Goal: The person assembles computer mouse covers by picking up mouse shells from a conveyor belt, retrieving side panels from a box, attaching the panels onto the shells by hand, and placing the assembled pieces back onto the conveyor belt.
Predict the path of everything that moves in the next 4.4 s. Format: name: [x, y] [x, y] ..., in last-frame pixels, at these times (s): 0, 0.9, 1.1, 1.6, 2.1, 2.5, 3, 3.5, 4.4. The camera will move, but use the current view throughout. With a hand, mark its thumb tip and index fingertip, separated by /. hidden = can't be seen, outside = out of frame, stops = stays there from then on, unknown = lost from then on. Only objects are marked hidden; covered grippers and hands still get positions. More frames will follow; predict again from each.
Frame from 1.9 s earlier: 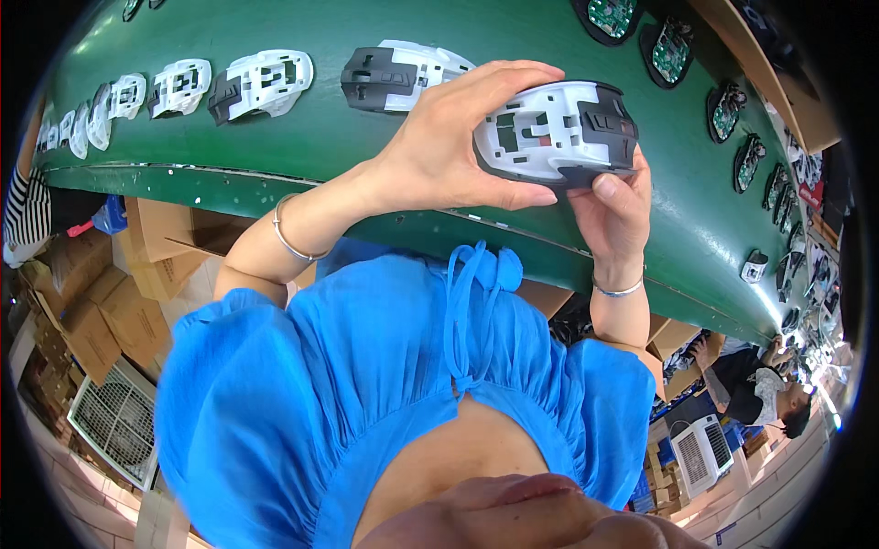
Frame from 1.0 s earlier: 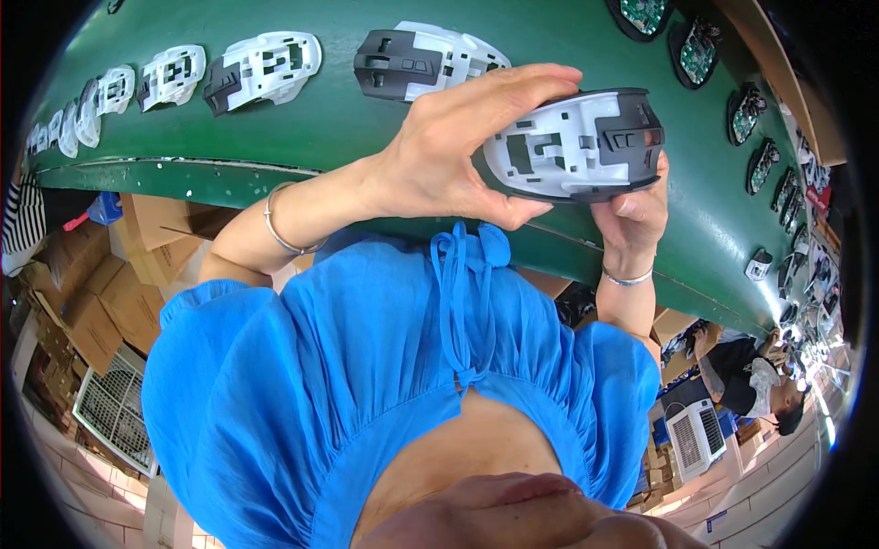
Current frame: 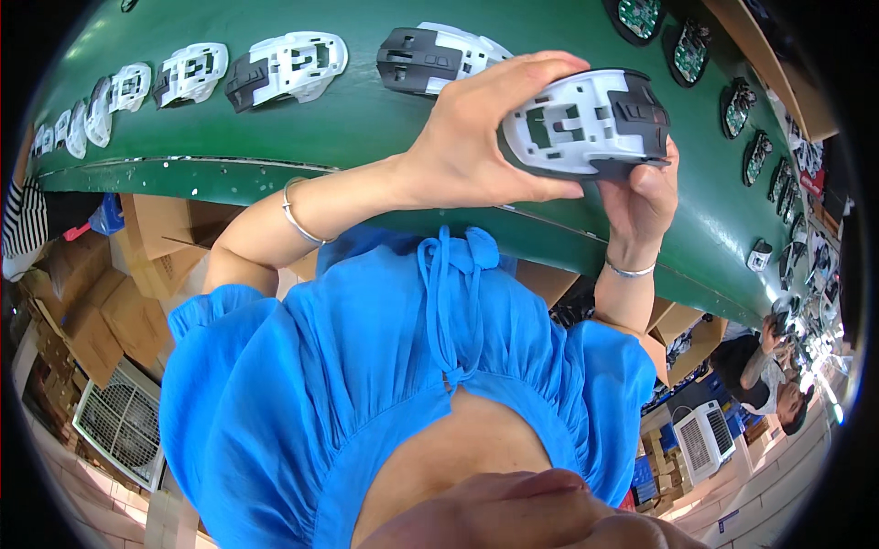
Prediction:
white and black mouse shell: [585, 125] [601, 149] [580, 137] [655, 179] [663, 173] [653, 165] [612, 137] [705, 170] [742, 212]
left hand: [562, 189]/[584, 72] [575, 205]/[610, 104] [578, 198]/[592, 97] [614, 220]/[620, 100] [602, 194]/[594, 67] [604, 205]/[583, 68] [619, 202]/[607, 84] [655, 233]/[697, 124] [681, 251]/[758, 228]
right hand: [627, 175]/[620, 117] [640, 198]/[635, 140] [630, 174]/[623, 131] [638, 223]/[643, 176] [668, 194]/[645, 156] [673, 198]/[636, 166] [652, 174]/[631, 160] [739, 164]/[721, 141] [768, 230]/[766, 201]

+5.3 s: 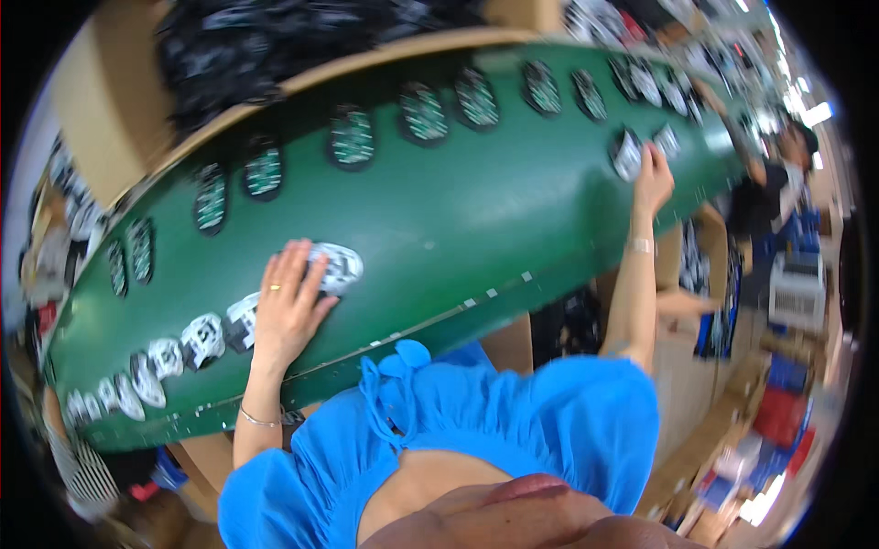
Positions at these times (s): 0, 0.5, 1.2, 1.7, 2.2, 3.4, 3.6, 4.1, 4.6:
white and black mouse shell: [324, 269] [252, 306] [255, 281] [306, 265] [305, 279] [268, 271] [275, 274] stops
white and black mouse shell: [246, 320] [181, 318] [201, 314] stops
white and black mouse shell: [202, 340] [166, 342] [179, 335] stops
black mouse side panel: hidden hidden hidden [392, 177] [392, 234] [303, 249] [289, 257] [296, 248] [299, 241]
left hand: [318, 296]/[313, 255] [257, 316]/[251, 299] [248, 281]/[227, 266] [295, 276]/[298, 234] [344, 276]/[281, 271] [242, 254]/[294, 238] [247, 259]/[300, 244] [255, 265]/[294, 255] [307, 274]/[296, 249]
right hand: [638, 142]/[640, 139] [448, 14]/outside outside [391, 168]/[379, 151] [409, 226]/[392, 219] [301, 244]/[313, 235] [284, 256]/[299, 245] [289, 243]/[309, 229] [291, 245]/[312, 233]

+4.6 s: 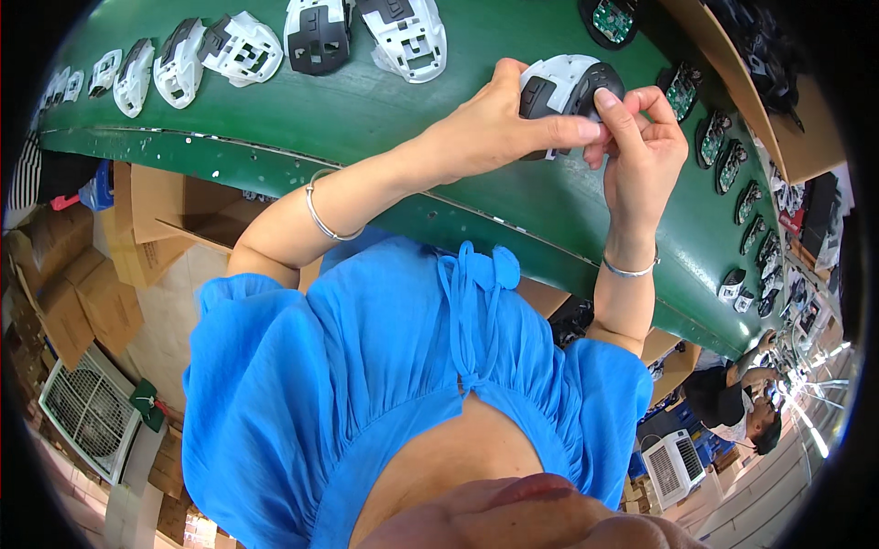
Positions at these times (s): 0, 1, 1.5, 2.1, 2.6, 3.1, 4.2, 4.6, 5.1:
white and black mouse shell: [566, 106] [557, 106] [571, 100] [562, 163] [563, 162] [536, 140] [543, 122] [548, 114] [452, 67]
black mouse side panel: [592, 99] [563, 100] [597, 124] [579, 203] [569, 191] [559, 181] [558, 159] [556, 155] hidden
left hand: [582, 135]/[540, 83] [565, 113]/[561, 108] [551, 156]/[551, 57] [510, 193]/[578, 113] [539, 211]/[578, 104] [524, 173]/[541, 102] [499, 157]/[531, 70] [493, 157]/[522, 40] [429, 18]/[489, 35]
right hand: [597, 98]/[618, 114] [582, 102]/[578, 97] [573, 132]/[585, 90] [557, 198]/[610, 78] [554, 209]/[603, 123] [553, 178]/[573, 111] [541, 167]/[549, 129] [544, 162]/[552, 131] [565, 93]/[540, 57]

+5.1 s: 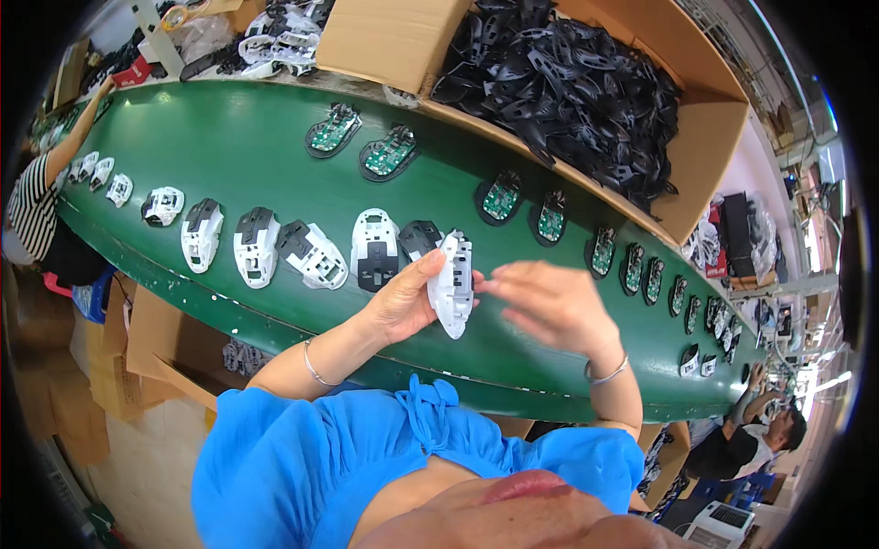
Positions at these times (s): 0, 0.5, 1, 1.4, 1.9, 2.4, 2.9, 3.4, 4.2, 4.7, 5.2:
white and black mouse shell: [452, 283] [456, 292] [452, 292] [428, 276] [442, 300] [448, 297] [454, 284] [444, 279] [451, 285] [445, 300] [455, 289]
black mouse side panel: hidden hidden hidden [537, 109] [484, 305] [484, 310] [474, 286] [474, 291] [473, 307] [466, 328] [470, 311]
left hand: [440, 253]/[470, 257] [453, 267]/[481, 265] [454, 270]/[476, 267] [418, 244]/[451, 242] [448, 266]/[470, 278] [455, 279]/[463, 271] [447, 269]/[444, 255] [442, 272]/[428, 249] [447, 325]/[440, 251] [436, 337]/[449, 268] [429, 343]/[440, 259]
right hand: [518, 291]/[504, 275] [483, 89]/[469, 87] [452, 75]/[457, 67] [569, 90]/[556, 99] [513, 284]/[510, 284] [508, 311]/[511, 307] [485, 301]/[487, 301] [478, 299]/[487, 295] [468, 314]/[473, 283] [463, 338]/[457, 300] [508, 292]/[484, 267]

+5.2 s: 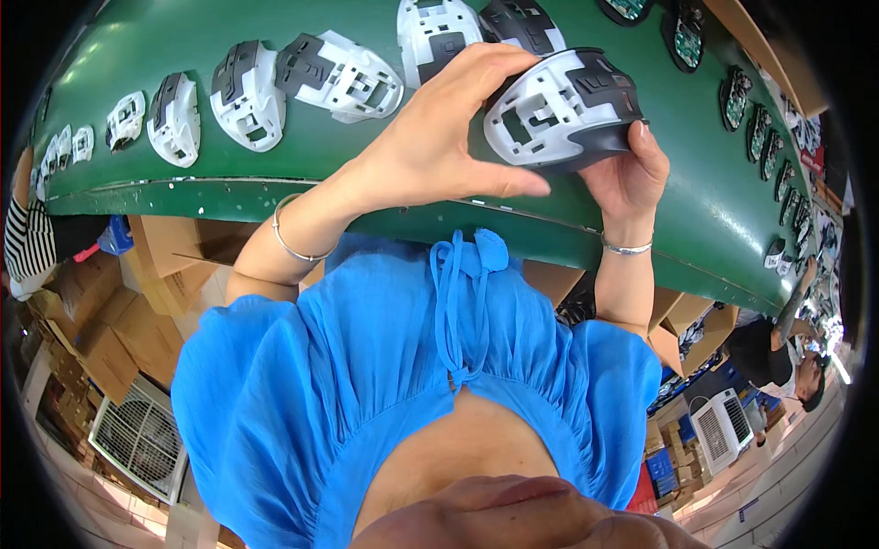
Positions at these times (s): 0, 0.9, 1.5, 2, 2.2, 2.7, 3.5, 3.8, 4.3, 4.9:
white and black mouse shell: [563, 111] [537, 117] [523, 111] [492, 106] [492, 106] [483, 98] [465, 111] [381, 63] [392, 61] [542, 70]
black mouse side panel: [588, 148] [561, 166] [547, 154] [536, 149] [548, 149] [534, 141] [520, 134] [472, 65] [485, 70] [595, 66]
left hand: [528, 192]/[541, 64] [519, 180]/[543, 64] [511, 185]/[523, 64] [499, 177]/[503, 53] [488, 183]/[499, 58] [482, 170]/[487, 57] [489, 185]/[480, 59] [457, 103]/[425, 19] [464, 104]/[417, 15] [470, 145]/[471, 43]
right hand: [640, 127]/[601, 81] [564, 183]/[575, 110] [569, 156]/[562, 101] [524, 166]/[527, 97] [514, 171]/[530, 94] [513, 168]/[520, 90] [584, 97]/[520, 75] [434, 159]/[435, 103] [416, 155]/[427, 114] [561, 140]/[570, 94]

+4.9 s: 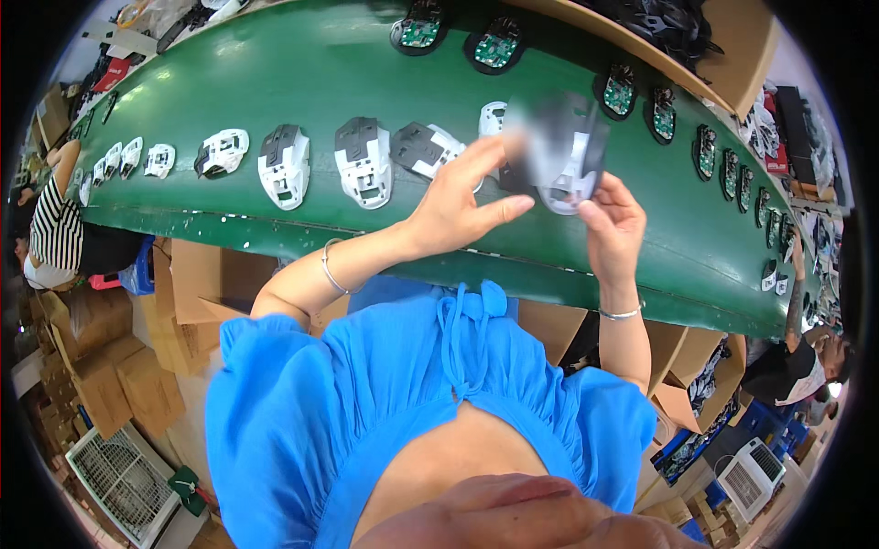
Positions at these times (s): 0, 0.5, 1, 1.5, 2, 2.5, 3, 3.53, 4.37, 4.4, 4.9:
white and black mouse shell: [566, 152] [700, 208] [687, 200] hidden hidden hidden hidden hidden hidden hidden hidden
white and black mouse shell: [544, 128] [544, 128] [533, 120] [580, 134] hidden hidden hidden hidden [393, 127] stops
white and black mouse shell: [504, 141] [504, 141] [488, 138] [524, 138] [467, 132] [455, 147] [453, 134] [460, 147] [231, 327] [238, 331] hidden
white and black mouse shell: [434, 154] [434, 154] [434, 154] [434, 154] [445, 164] [451, 157] [450, 142] [448, 132] [208, 288] [214, 295] hidden
white and black mouse shell: [364, 162] [364, 162] [364, 162] [358, 185] [328, 197] [319, 179] [173, 246] hidden hidden hidden hidden
white and black mouse shell: [283, 166] [283, 166] [283, 166] [283, 166] [284, 163] [295, 152] [184, 202] hidden hidden hidden hidden
black mouse side panel: [595, 148] [708, 207] hidden hidden hidden hidden hidden hidden hidden hidden hidden
left hand: [523, 206]/[521, 138] [453, 211]/[463, 145] [408, 200]/[379, 131] [385, 217]/[342, 155] [359, 223]/[326, 157] [339, 211]/[328, 153] [224, 262]/[184, 205] [271, 262]/[283, 265] [167, 358]/[155, 339] [163, 373]/[152, 353] [114, 514]/[112, 500]
right hand: [578, 203]/[581, 171] [700, 239]/[716, 233] [515, 190]/[527, 106] [583, 155]/[608, 102] [501, 197]/[482, 128] [495, 186]/[482, 117] [480, 168]/[490, 109] [496, 170]/[498, 111] [222, 302]/[229, 293] [229, 304]/[235, 301] [261, 253]/[285, 243]

